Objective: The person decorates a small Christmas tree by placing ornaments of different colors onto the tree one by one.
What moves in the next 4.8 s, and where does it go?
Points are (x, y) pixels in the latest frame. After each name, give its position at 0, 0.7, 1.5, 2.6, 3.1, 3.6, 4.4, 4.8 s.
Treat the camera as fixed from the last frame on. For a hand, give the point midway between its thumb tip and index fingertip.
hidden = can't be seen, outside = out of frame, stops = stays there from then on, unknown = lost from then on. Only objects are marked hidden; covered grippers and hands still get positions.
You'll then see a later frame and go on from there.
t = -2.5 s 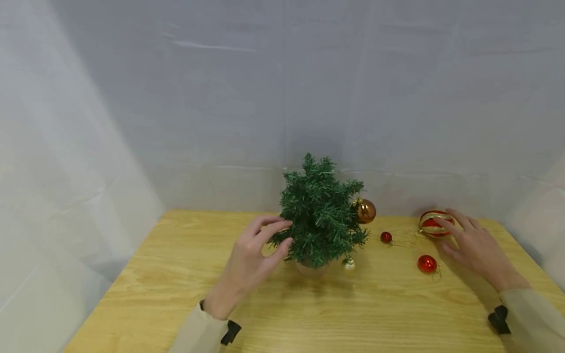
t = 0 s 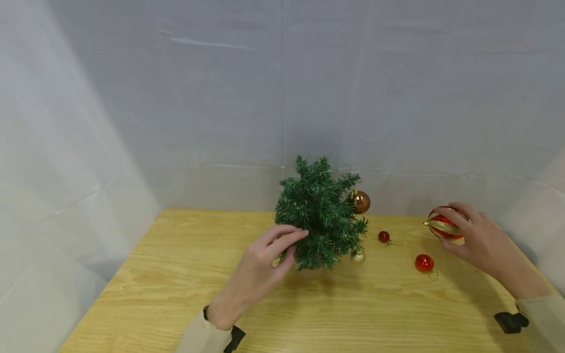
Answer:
large red and gold striped ornament: (446, 224) (445, 225) (437, 228) (404, 230) (384, 241) (369, 250) (381, 259) (377, 266)
left hand: (294, 240) (295, 241) (294, 241) (294, 241) (313, 251) (327, 263) (323, 266) (324, 268)
right hand: (422, 223) (427, 226) (418, 230) (390, 237) (368, 250) (355, 261) (359, 266) (350, 268)

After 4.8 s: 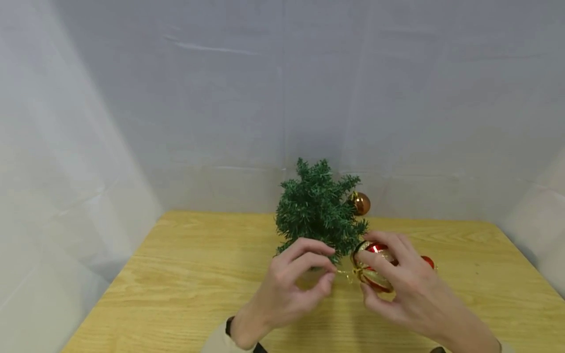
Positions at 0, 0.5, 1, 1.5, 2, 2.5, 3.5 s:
large red and gold striped ornament: (377, 267) (376, 265) (379, 266) (377, 261) (358, 281) (359, 285) hidden

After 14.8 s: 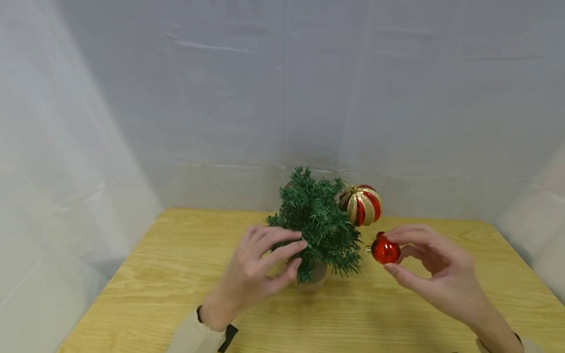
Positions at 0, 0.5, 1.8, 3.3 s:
medium shiny red ball ornament: (386, 250) (373, 251) (364, 263) hidden
left hand: (296, 248) (311, 264) (314, 259) unknown
right hand: (379, 253) (365, 253) (350, 268) unknown

